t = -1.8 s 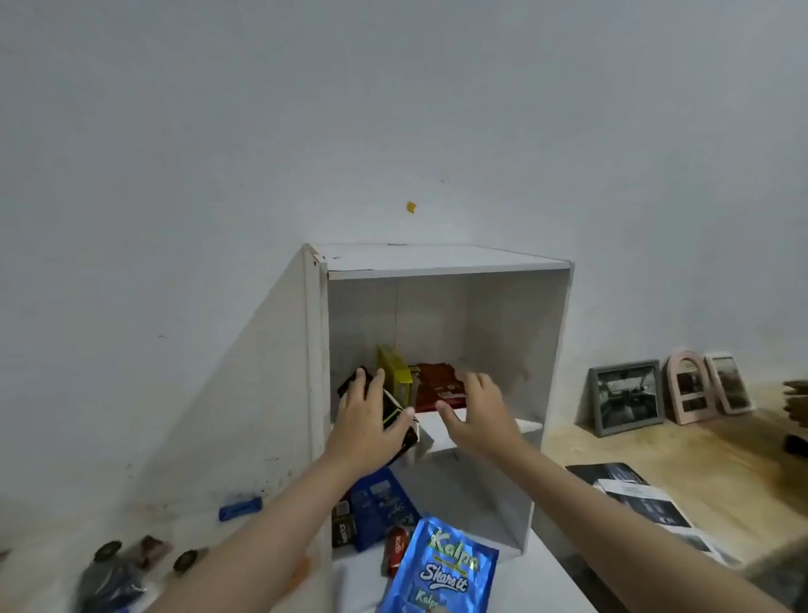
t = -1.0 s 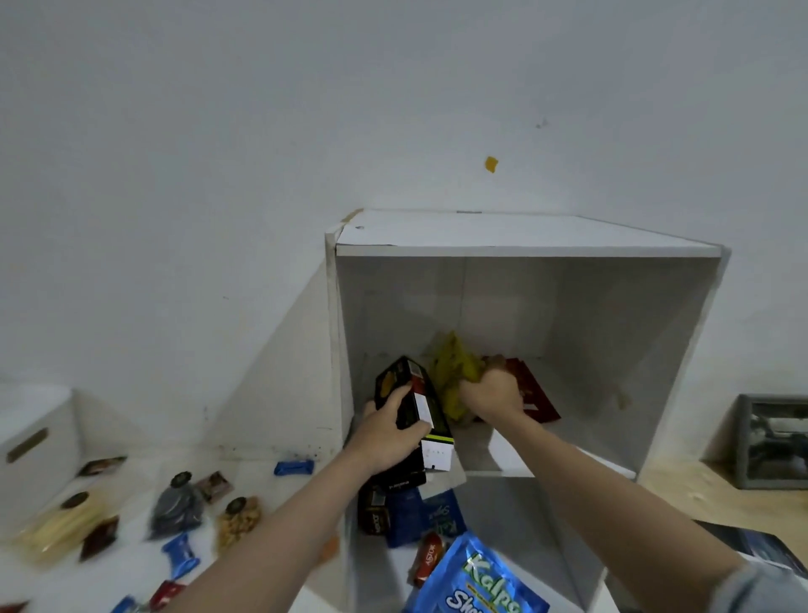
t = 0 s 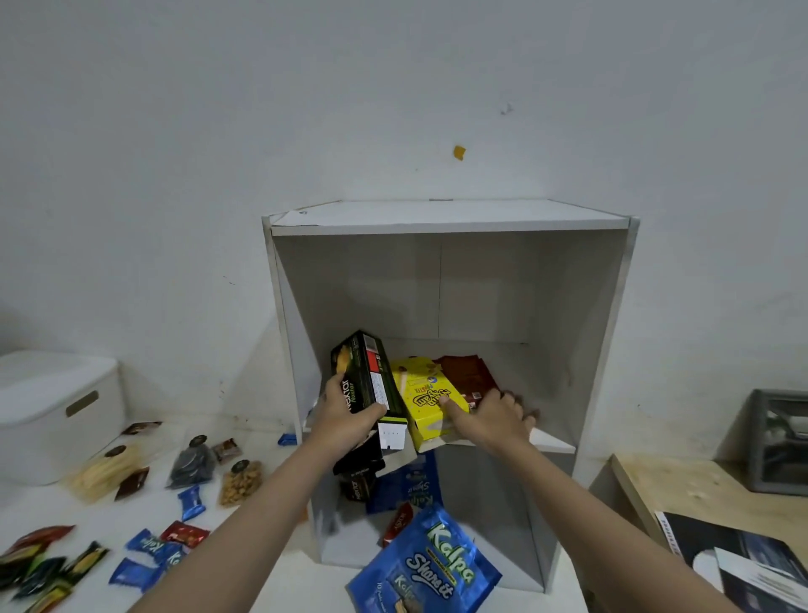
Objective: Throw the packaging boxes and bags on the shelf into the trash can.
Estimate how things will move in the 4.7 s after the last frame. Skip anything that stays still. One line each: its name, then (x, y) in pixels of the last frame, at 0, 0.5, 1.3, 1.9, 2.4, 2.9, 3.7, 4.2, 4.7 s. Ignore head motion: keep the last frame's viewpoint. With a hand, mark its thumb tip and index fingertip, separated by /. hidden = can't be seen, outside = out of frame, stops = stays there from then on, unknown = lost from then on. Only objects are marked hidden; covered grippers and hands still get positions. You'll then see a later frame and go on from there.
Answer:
black snack box: (369, 392) (389, 408) (228, 472) outside outside outside outside hidden hidden
yellow snack box: (428, 398) (449, 426) (269, 509) outside outside outside outside hidden hidden
red packaging bag: (470, 379) (467, 392) (328, 446) outside outside outside hidden hidden hidden
left hand: (390, 405)/(344, 372) (400, 412)/(372, 381) (215, 481)/(199, 463) outside outside outside outside outside outside
right hand: (439, 395)/(486, 397) (445, 434)/(471, 421) (267, 517)/(294, 477) outside outside outside outside outside outside

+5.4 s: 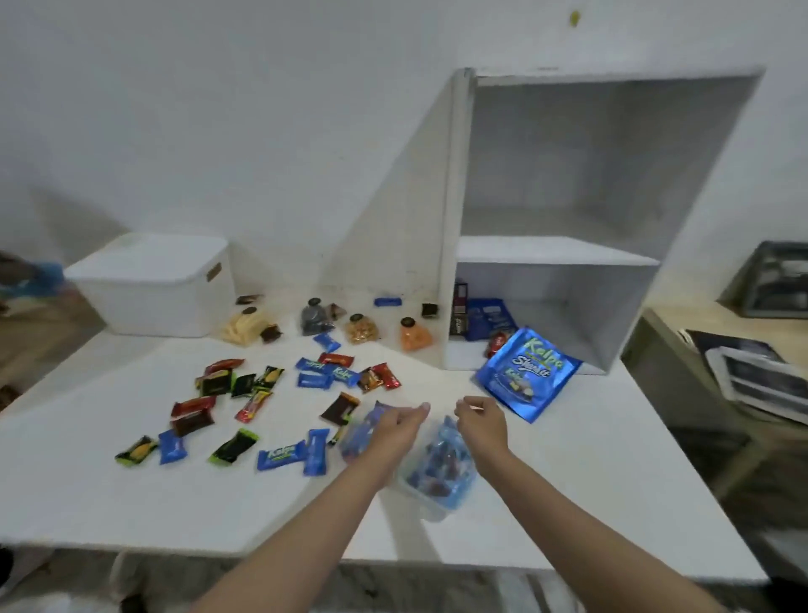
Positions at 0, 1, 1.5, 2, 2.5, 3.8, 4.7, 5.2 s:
blue Kalpa pouch: (526, 372) (540, 338) (538, 346) (550, 358) (591, 381) (623, 410) (508, 478) outside
red Astor package: (497, 343) (497, 343) (497, 343) (548, 352) (609, 370) (645, 393) (548, 420) (309, 498)
brown Nextar box: (460, 308) (460, 308) (469, 317) (479, 325) (493, 326) (534, 360) (367, 432) outside
blue Kalpa pouch: (489, 319) (489, 319) (489, 319) (511, 330) (521, 353) (529, 346) (350, 398) outside
left hand: (426, 403)/(422, 416) (507, 310)/(487, 313) (511, 306)/(488, 299) (495, 327)/(476, 312) (509, 374)/(496, 346) (557, 356)/(518, 364) (393, 430)/(341, 431) outside
right hand: (457, 401)/(459, 403) (547, 351)/(566, 346) (530, 356)/(550, 340) (547, 370)/(565, 384) (597, 392)/(601, 403) (631, 422)/(625, 431) (522, 466)/(520, 469) (282, 570)/(300, 576)

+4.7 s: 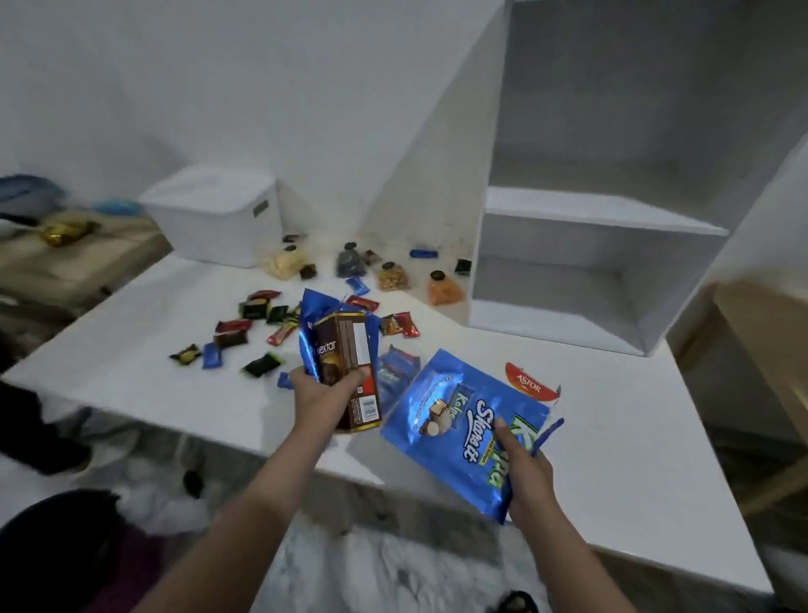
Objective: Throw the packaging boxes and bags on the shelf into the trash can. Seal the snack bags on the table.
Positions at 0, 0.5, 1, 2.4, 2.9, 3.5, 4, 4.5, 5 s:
blue Kalpa pouch: (467, 431) (233, 497) (45, 518) outside outside hidden hidden hidden hidden
red Astor package: (530, 386) (278, 421) (86, 438) outside outside hidden hidden hidden hidden
brown Nextar box: (347, 370) (18, 559) outside outside outside hidden hidden hidden hidden
blue Kalpa pouch: (335, 336) outside outside outside hidden hidden hidden hidden hidden
left hand: (368, 371)/(325, 366) (48, 541)/(10, 560) outside outside outside outside (174, 289)/(169, 294) (310, 266)/(303, 272) (336, 259)/(324, 264)
right hand: (492, 424)/(494, 428) (249, 472)/(268, 481) (69, 482)/(86, 489) outside outside/(28, 498) outside (202, 282)/(218, 273) (342, 271)/(351, 268) (350, 259)/(353, 258)

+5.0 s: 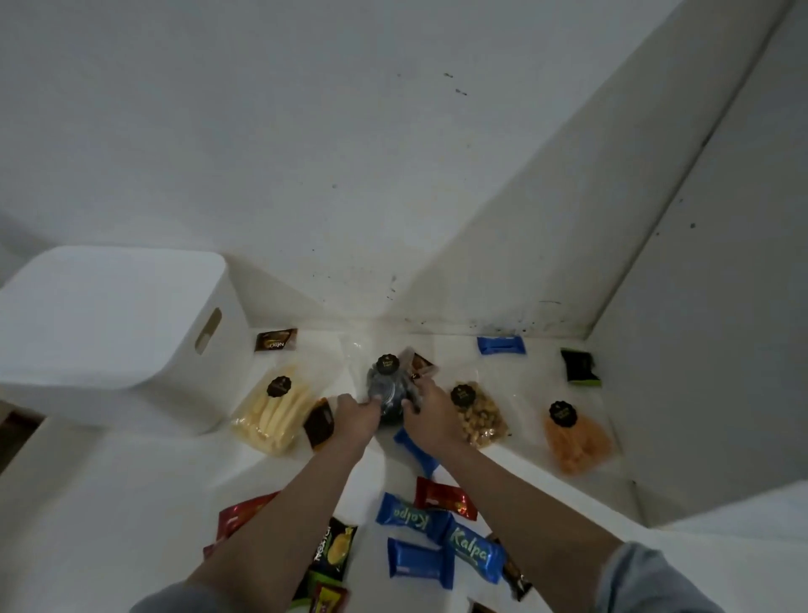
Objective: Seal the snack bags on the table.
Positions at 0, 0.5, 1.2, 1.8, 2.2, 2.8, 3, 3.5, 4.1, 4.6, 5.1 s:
clear bag of dark cookies: (390, 386) (394, 387) (395, 528) outside outside outside outside outside outside outside outside
left hand: (376, 395)/(351, 397) (370, 425)/(372, 393) (297, 459)/(314, 453) outside outside outside outside outside outside outside outside
right hand: (405, 400)/(408, 393) (390, 381)/(402, 380) (405, 499)/(425, 517) (271, 612)/(281, 582) outside outside outside outside outside outside outside

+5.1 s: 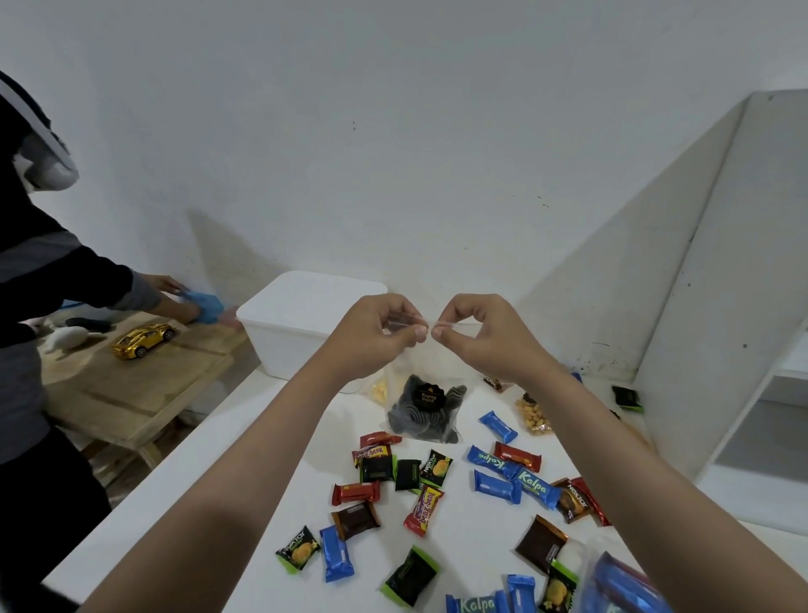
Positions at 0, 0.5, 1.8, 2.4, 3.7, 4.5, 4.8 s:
clear bag of dark cookies: (425, 404) (414, 409) (437, 400) (450, 400) (444, 403) (431, 443) (462, 437)
left hand: (425, 330)/(423, 328) (421, 336)/(421, 336) (401, 324)/(395, 326) (446, 322)/(440, 329) (427, 324)/(422, 330) (428, 345)/(412, 341) (447, 365)/(448, 389)
right hand: (433, 327)/(437, 336) (428, 334)/(431, 340) (444, 325)/(445, 331) (450, 322)/(448, 327) (453, 319)/(449, 322) (456, 366)/(454, 376) (455, 384)/(454, 394)

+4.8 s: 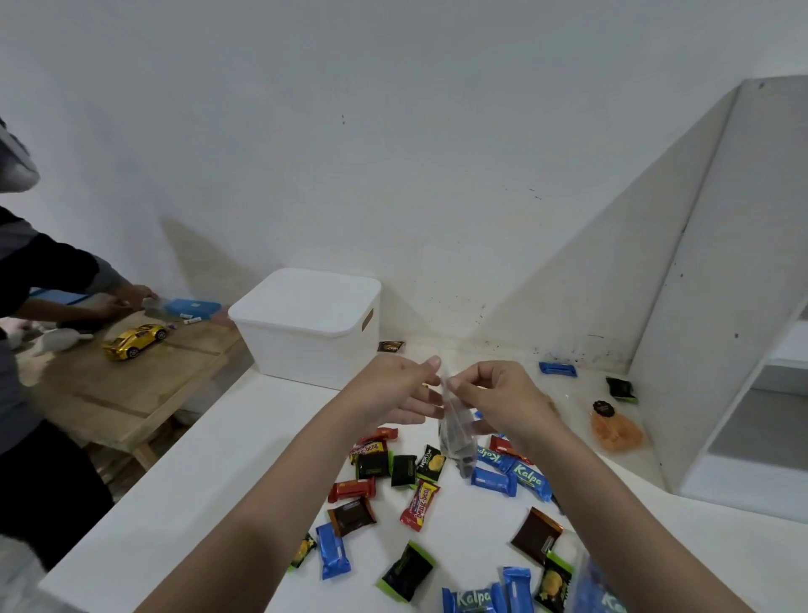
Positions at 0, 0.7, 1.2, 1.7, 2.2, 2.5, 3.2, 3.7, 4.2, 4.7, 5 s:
clear bag of dark cookies: (457, 432) (454, 446) (451, 450) (479, 525) (472, 530) stops
clear bag of golden-brown snacks: (535, 406) (535, 406) (535, 406) (535, 406) (535, 406) (542, 402) (513, 380) (397, 384) (376, 379) stops
left hand: (440, 360)/(442, 384) (432, 389)/(444, 401) (468, 480)/(436, 415) (487, 552)/(463, 501) (532, 404)/(507, 400) (536, 393)/(510, 392) (491, 337)/(494, 337) (406, 327)/(409, 332) (389, 330)/(387, 335) (392, 330)/(385, 335) (383, 326)/(379, 333)
right hand: (449, 379)/(448, 390) (455, 398)/(452, 406) (498, 396)/(483, 398) (544, 487)/(543, 476) (567, 411)/(565, 402) (557, 414)/(563, 404) (535, 382)/(531, 388) (431, 346)/(443, 329) (398, 335)/(398, 341) stops

